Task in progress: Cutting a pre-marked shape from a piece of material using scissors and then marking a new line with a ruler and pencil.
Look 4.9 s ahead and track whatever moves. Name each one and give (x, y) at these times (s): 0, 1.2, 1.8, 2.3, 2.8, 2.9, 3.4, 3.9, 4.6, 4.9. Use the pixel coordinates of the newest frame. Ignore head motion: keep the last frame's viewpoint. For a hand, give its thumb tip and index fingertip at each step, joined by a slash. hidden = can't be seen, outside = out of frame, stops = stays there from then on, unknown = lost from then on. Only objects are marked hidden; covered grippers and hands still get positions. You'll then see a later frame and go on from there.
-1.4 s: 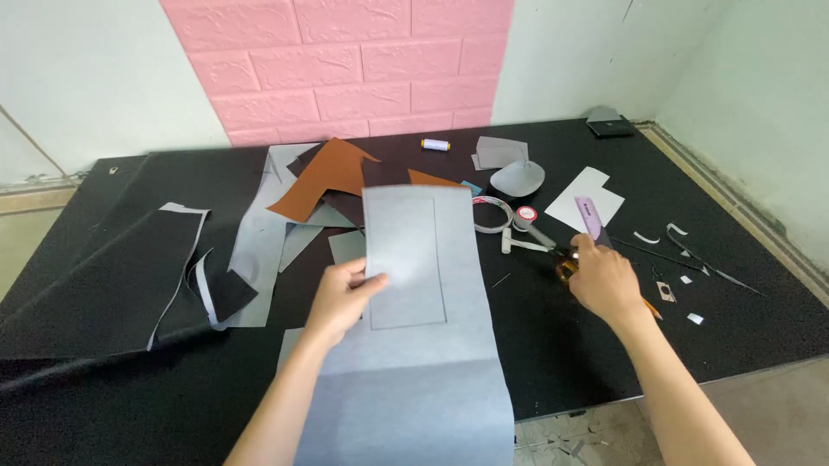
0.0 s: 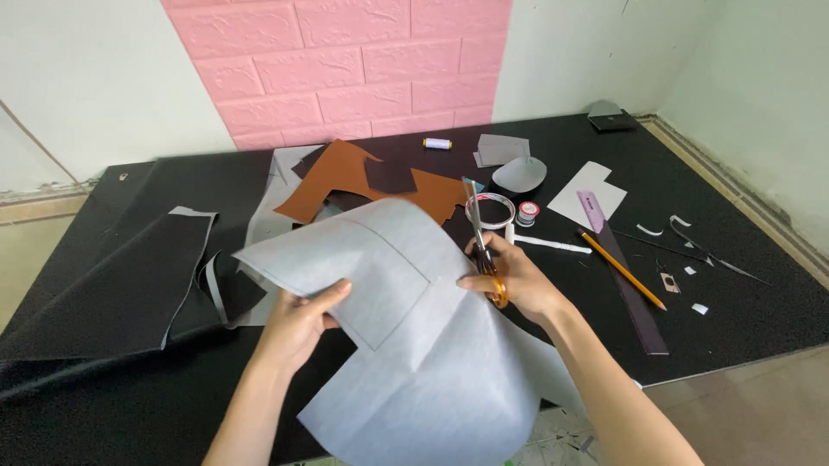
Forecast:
gray fabric sheet with marked rectangle: (408, 321) (373, 330) (380, 331) (387, 336) (392, 312) (384, 323) (379, 371) (350, 268) (367, 250) (371, 259)
orange-handled scissors: (483, 255) (527, 286) (576, 206) (559, 209) (465, 258) (453, 256) (427, 253) (510, 226) (457, 238) (467, 241)
left hand: (352, 279)/(336, 253) (280, 280)/(273, 283) (284, 284)/(279, 286) (304, 287)/(300, 280) (268, 254)/(250, 238) (228, 256)/(131, 240) (378, 331)/(318, 326) (289, 195)/(274, 218) (351, 246)/(326, 257) (349, 246)/(316, 261)
right hand: (457, 290)/(464, 260) (549, 311)/(534, 291) (572, 233)/(580, 210) (533, 223)/(553, 223) (436, 293)/(442, 271) (434, 297)/(434, 270) (428, 291)/(405, 244) (473, 255)/(492, 212) (435, 236)/(440, 240) (447, 239)/(449, 248)

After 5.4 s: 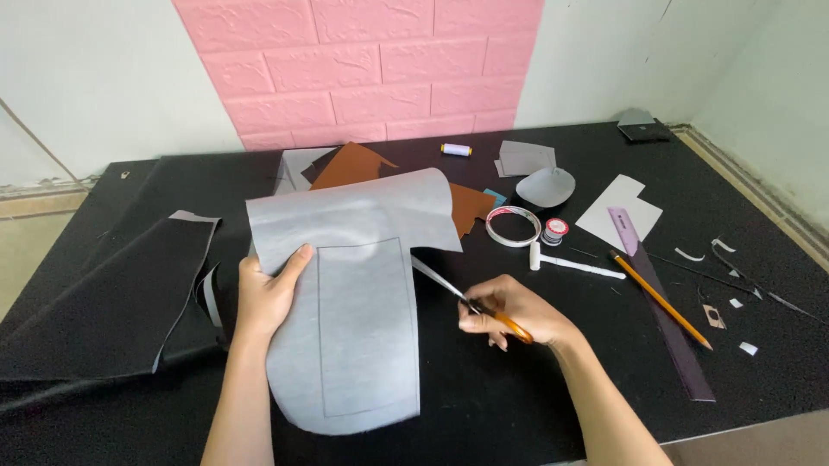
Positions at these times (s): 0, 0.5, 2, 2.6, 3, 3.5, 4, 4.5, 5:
gray fabric sheet with marked rectangle: (356, 278) (357, 285) (358, 296) (394, 324) (376, 253) (395, 242) (345, 246) (317, 202) (319, 201)
orange-handled scissors: (469, 303) (458, 293) (506, 317) (407, 278) (478, 211) (507, 233) (479, 271) (468, 364) (452, 297)
left hand: (317, 246)/(308, 271) (326, 247)/(312, 276) (335, 251)/(318, 273) (356, 281)/(371, 266) (278, 259)/(372, 222) (372, 254)/(350, 264) (327, 261)/(302, 270) (294, 239)/(285, 230) (303, 237)/(286, 223)
right hand: (457, 326)/(459, 322) (446, 310)/(448, 318) (507, 341)/(499, 341) (386, 307)/(405, 269) (440, 209)/(462, 215) (475, 234)/(490, 233) (467, 283)/(456, 279) (493, 385)/(419, 337) (451, 316)/(425, 293)

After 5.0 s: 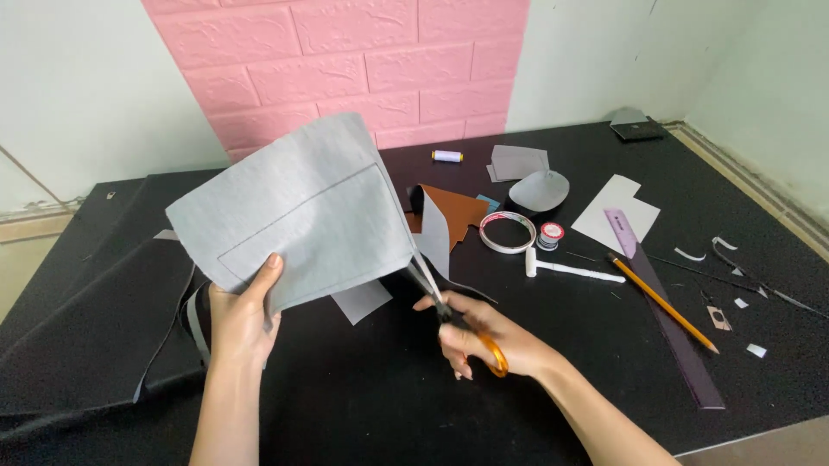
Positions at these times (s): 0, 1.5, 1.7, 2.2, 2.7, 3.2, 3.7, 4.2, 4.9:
gray fabric sheet with marked rectangle: (301, 216) (339, 297) (341, 301) (339, 304) (335, 304) (333, 304) (343, 309) stops
orange-handled scissors: (443, 309) (452, 327) (450, 331) (452, 335) (450, 333) (448, 331) stops
left hand: (285, 254)/(267, 240) (333, 248)/(319, 250) (337, 254)/(328, 254) (336, 254)/(333, 249) (333, 252)/(330, 248) (331, 251)/(328, 246) (348, 254)/(348, 250) stops
right hand: (442, 330)/(416, 306) (452, 356)/(428, 347) (446, 365)/(427, 350) (438, 367)/(430, 350) (431, 364)/(440, 356) (429, 367)/(454, 360) (432, 361)/(441, 356) (426, 363)/(421, 349) (431, 353)/(434, 359)

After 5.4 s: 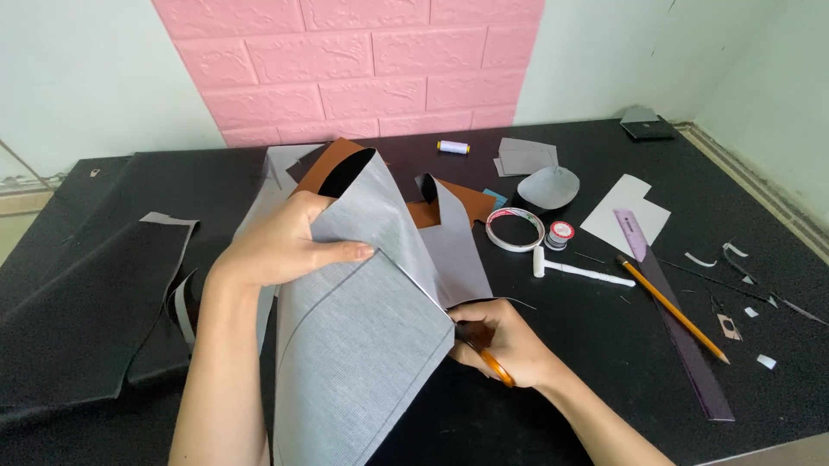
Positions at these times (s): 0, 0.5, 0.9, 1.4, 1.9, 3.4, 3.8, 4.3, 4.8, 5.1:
gray fabric sheet with marked rectangle: (364, 311) (362, 313) (362, 313) (376, 319) (378, 320) (388, 327) (323, 242) (393, 253) (392, 244) (323, 188)
orange-handled scissors: (453, 322) (453, 325) (452, 324) (456, 323) (455, 322) (427, 224) (523, 150) (495, 278) (566, 260) (467, 342)
left hand: (373, 252)/(370, 244) (376, 253)/(371, 249) (376, 252)/(372, 246) (396, 262)/(393, 257) (396, 262)/(393, 256) (387, 275)/(409, 252) (84, 225)/(243, 170) (338, 219)/(341, 233) (383, 252)/(362, 242) (304, 216)/(295, 201)
right hand: (449, 350)/(424, 338) (443, 347)/(422, 336) (443, 345)/(420, 333) (441, 346)/(434, 343) (450, 346)/(431, 339) (384, 278)/(414, 227) (441, 144)/(497, 147) (439, 265)/(487, 273) (498, 263)/(553, 242) (458, 395)/(453, 318)

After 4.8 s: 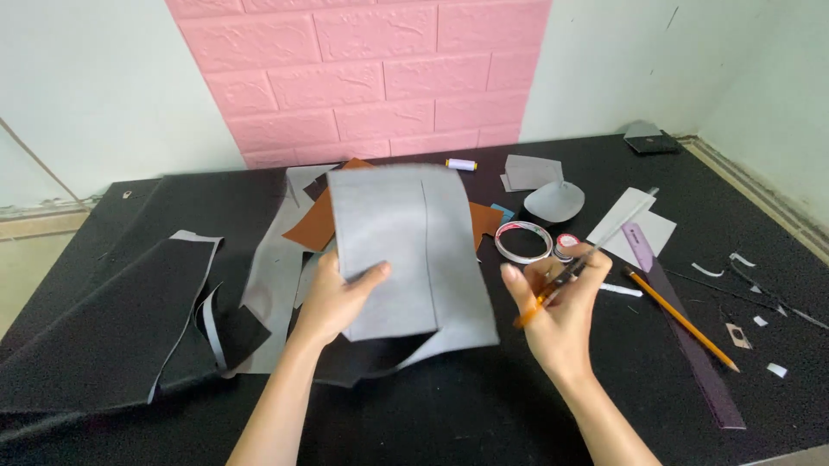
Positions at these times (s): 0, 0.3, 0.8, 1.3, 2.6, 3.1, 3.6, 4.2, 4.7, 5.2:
gray fabric sheet with marked rectangle: (408, 256) (345, 204) (334, 195) (349, 198) (352, 197) (350, 197) (376, 206) (385, 212) (387, 215) (409, 227)
orange-handled scissors: (574, 269) (481, 345) (442, 326) (448, 318) (448, 321) (449, 321) (455, 318) (457, 316) (458, 315) (469, 315)
left hand: (399, 264)/(380, 255) (329, 230)/(320, 217) (325, 228)/(314, 215) (347, 234)/(343, 229) (350, 231)/(344, 228) (350, 231)/(342, 231) (364, 243)/(365, 259) (374, 250)/(372, 253) (375, 248)/(374, 251) (398, 256)/(388, 263)
right hand: (509, 273)/(561, 252) (473, 395)/(467, 322) (432, 357)/(418, 344) (439, 341)/(439, 352) (429, 342)/(437, 348) (428, 347)/(439, 353) (435, 334)/(455, 359) (434, 328)/(453, 351) (431, 332)/(455, 353) (445, 330)/(448, 336)

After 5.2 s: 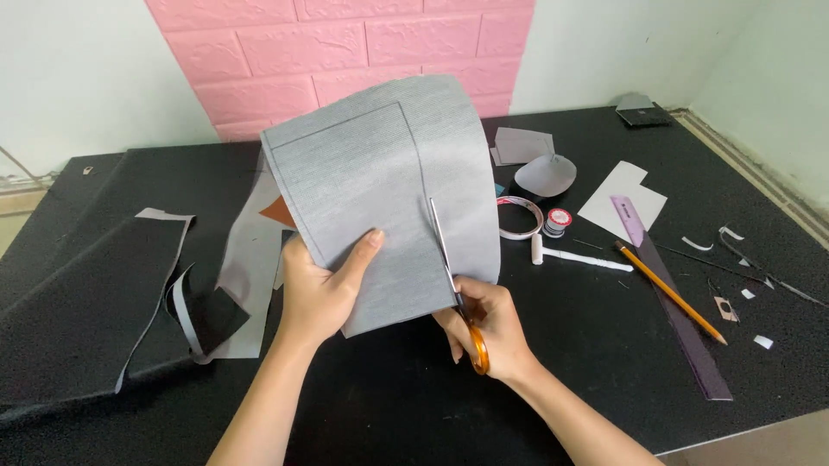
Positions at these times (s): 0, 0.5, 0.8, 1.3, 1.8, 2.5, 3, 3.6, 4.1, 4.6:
gray fabric sheet with marked rectangle: (391, 201) (391, 200) (388, 205) (362, 238) (371, 250) (377, 253) (380, 258) (392, 268) (389, 268) (395, 285)
orange-handled scissors: (456, 294) (456, 294) (457, 292) (448, 309) (441, 308) (444, 303) (446, 306) (450, 298) (450, 297) (455, 286)
left hand: (379, 232)/(369, 240) (377, 235)/(369, 240) (377, 233)/(370, 235) (322, 218)/(312, 190) (337, 224)/(328, 209) (348, 228)/(335, 204) (352, 228)/(342, 206) (374, 226)/(364, 225) (375, 227)/(364, 228) (387, 239)/(376, 239)
right hand: (431, 310)/(433, 317) (434, 308)/(434, 316) (435, 309)/(437, 315) (426, 324)/(434, 334) (421, 328)/(430, 333) (428, 325)/(424, 325) (423, 323)/(420, 327) (418, 316)/(431, 315) (421, 320)/(434, 323) (427, 305)/(437, 316)

